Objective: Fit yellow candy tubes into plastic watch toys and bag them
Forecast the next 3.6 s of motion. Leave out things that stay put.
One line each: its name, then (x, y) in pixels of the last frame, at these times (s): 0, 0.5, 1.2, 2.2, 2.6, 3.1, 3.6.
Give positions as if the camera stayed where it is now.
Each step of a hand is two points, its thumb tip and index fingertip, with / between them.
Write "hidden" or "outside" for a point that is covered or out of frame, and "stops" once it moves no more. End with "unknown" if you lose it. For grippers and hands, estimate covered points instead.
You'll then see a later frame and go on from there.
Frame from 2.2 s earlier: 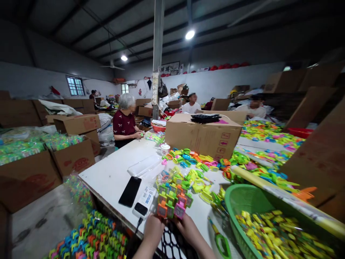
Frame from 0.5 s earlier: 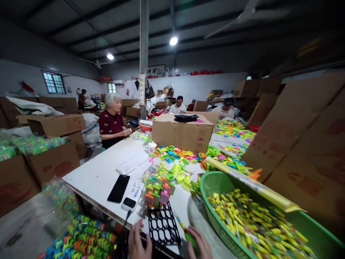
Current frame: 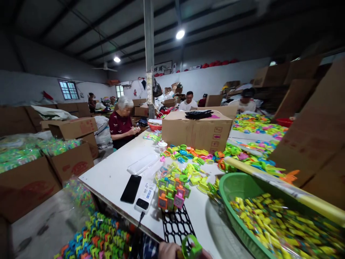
black plastic grid rack with toy watches: (175, 213) (174, 214) (173, 216) (177, 219) (176, 217) (177, 222) (175, 223)
green toy watch: hidden hidden (197, 208) (188, 205) (183, 203) stops

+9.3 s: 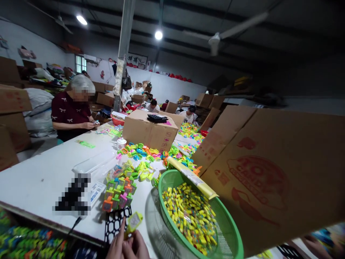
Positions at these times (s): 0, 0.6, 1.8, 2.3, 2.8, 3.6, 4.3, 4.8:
yellow toy watch: (134, 222) (142, 205) (131, 197) hidden hidden hidden hidden hidden
left hand: (120, 242)/(127, 222) (96, 227)/(96, 210) (106, 211)/(109, 207) (105, 211)/(110, 202) (108, 209)/(110, 203) (108, 208)/(110, 203) (108, 208)/(109, 204) (108, 209)/(108, 206)
right hand: (124, 239)/(124, 231) (135, 211)/(135, 209) (128, 208)/(126, 203) (129, 209)/(128, 201) (129, 205)/(126, 198) (136, 202)/(134, 203) (136, 203)/(135, 207) (141, 204)/(138, 205)

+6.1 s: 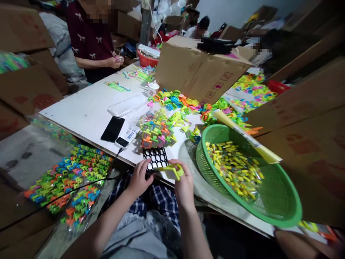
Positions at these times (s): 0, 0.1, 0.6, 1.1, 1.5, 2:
yellow toy watch: (174, 171) (167, 172) (162, 160) (159, 153) (158, 154) (156, 157)
left hand: (149, 171)/(150, 161) (151, 173)/(154, 168) (148, 170)/(149, 164) (151, 175)/(151, 164) (151, 175)/(151, 164) (145, 167)/(144, 157)
right hand: (175, 165)/(171, 164) (168, 166)/(165, 163) (151, 162)/(150, 163) (151, 154)/(150, 158) (151, 156)/(150, 156) (151, 158)/(148, 155)

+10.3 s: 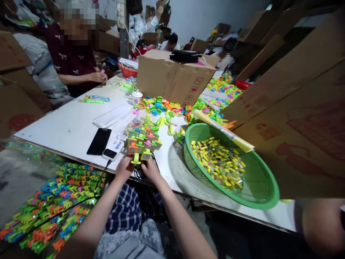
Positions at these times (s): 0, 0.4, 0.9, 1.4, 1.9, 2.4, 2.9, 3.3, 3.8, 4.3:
yellow toy watch: (136, 160) (136, 160) (135, 155) (135, 156) (134, 157) (133, 157) (132, 157) (133, 157) (132, 153) (130, 154)
yellow toy watch: (146, 155) (144, 158) (140, 155) (139, 155) (140, 154) (141, 153) (140, 156) (141, 156) (140, 152) (138, 153)
yellow toy watch: hidden hidden hidden hidden hidden hidden (173, 128) (171, 124) (167, 143) (163, 156)
left hand: (136, 159)/(137, 159) (134, 166)/(131, 156) (139, 158)/(137, 150) (138, 160)/(132, 147) (142, 157)/(143, 151) (140, 150)/(137, 144) (133, 162)/(129, 157) (133, 158)/(135, 157) (134, 157)/(134, 156) (134, 160)/(134, 158)
right hand: (142, 163)/(138, 160) (141, 163)/(139, 160) (139, 163)/(137, 161) (139, 162)/(137, 160) (139, 163)/(137, 160) (139, 161)/(136, 159) (170, 142)/(166, 138) (170, 124)/(170, 124) (169, 147)/(169, 149) (153, 160)/(152, 156)

